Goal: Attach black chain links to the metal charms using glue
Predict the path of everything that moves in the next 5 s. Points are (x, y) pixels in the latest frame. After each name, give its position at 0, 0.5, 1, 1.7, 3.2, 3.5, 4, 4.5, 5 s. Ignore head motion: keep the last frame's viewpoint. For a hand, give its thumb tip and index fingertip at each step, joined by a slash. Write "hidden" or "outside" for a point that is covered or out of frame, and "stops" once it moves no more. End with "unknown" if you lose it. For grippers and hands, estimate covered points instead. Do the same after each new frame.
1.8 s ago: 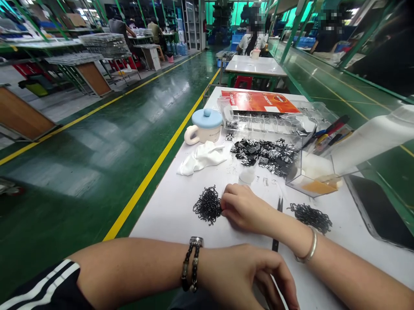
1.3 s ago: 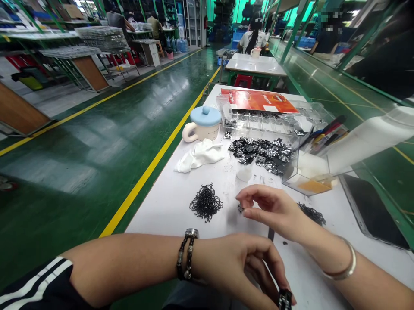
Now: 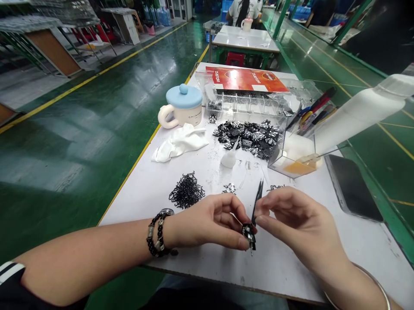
black and silver metal charm: (249, 236) (254, 241) (252, 246) (252, 250) (250, 262) (249, 265) (248, 257) (247, 253) (250, 257)
left hand: (250, 251)/(244, 222) (249, 253)/(246, 223) (250, 262)/(247, 227) (251, 266)/(248, 229) outside/(248, 243) (247, 309)/(248, 244) (249, 290)/(248, 247) (250, 273)/(246, 241) (249, 288)/(247, 247)
right hand: (259, 219)/(265, 212) (254, 225)/(267, 224) (262, 231)/(259, 231) (267, 237)/(267, 246) (253, 269)/(248, 253) (252, 276)/(242, 266) (254, 259)/(252, 256) (256, 251)/(251, 251) (253, 264)/(243, 255)

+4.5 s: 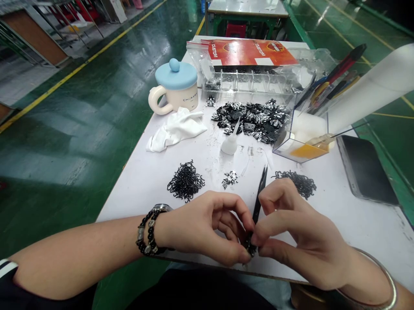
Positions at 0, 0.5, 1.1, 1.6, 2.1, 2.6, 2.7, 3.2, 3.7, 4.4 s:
black and silver metal charm: (250, 246) (253, 250) (255, 261) (256, 246) (255, 240) (255, 234) (254, 231) (253, 219) (250, 214) (252, 213)
black chain link: hidden hidden hidden hidden hidden (312, 196) (325, 190) hidden hidden hidden
left hand: (253, 268)/(249, 232) (252, 285)/(249, 239) (240, 288)/(251, 245) (249, 269)/(267, 231) (252, 260)/(264, 228) (255, 252)/(263, 221) (255, 249)/(262, 217) (253, 233)/(263, 203) (253, 224)/(258, 202) (254, 222)/(260, 202)
right hand: (259, 244)/(254, 245) (256, 257)/(245, 248) (264, 278)/(245, 251) (372, 191)/(380, 184) (314, 200)/(313, 200) (323, 196)/(320, 197) (336, 194)/(334, 198) (274, 218)/(268, 225) (271, 218)/(264, 218) (271, 217)/(265, 222)

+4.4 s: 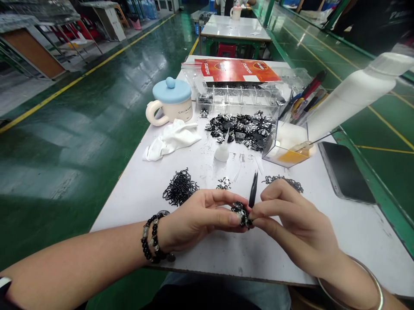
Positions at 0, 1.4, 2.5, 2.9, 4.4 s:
black and silver metal charm: (242, 214) (240, 214) (244, 219) (242, 218) (246, 226)
left hand: (243, 222)/(249, 204) (241, 222)/(247, 203) (245, 225)/(250, 209) (246, 227)/(247, 210) (237, 228)/(259, 222)
right hand: (259, 217)/(252, 221) (256, 220)/(253, 220) (258, 221)/(252, 226) (259, 222)/(253, 227) (246, 229)/(242, 215)

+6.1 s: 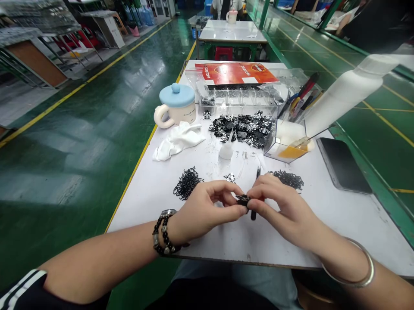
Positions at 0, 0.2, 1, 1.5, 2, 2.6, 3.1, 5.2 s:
small white glue bottle: (226, 151) (226, 151) (227, 152) (283, 140) (277, 165) (276, 166) (282, 168) (233, 150)
thin metal pick tool: (310, 139) (310, 139) (310, 139) hidden hidden hidden hidden (284, 159)
left hand: (246, 213)/(244, 200) (245, 210)/(242, 202) (235, 201)/(233, 198) stops
right hand: (248, 200)/(250, 209) (244, 200)/(251, 212) (223, 157)/(229, 153) (287, 126)/(290, 138) (263, 157)/(281, 173) (262, 160)/(277, 173) (269, 161)/(284, 174) (290, 147)/(313, 143)

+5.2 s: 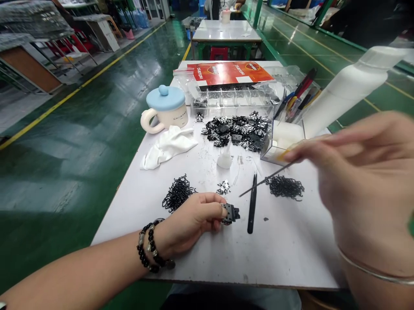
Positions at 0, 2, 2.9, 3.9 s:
thin metal pick tool: (281, 170) hidden (266, 176) (265, 174)

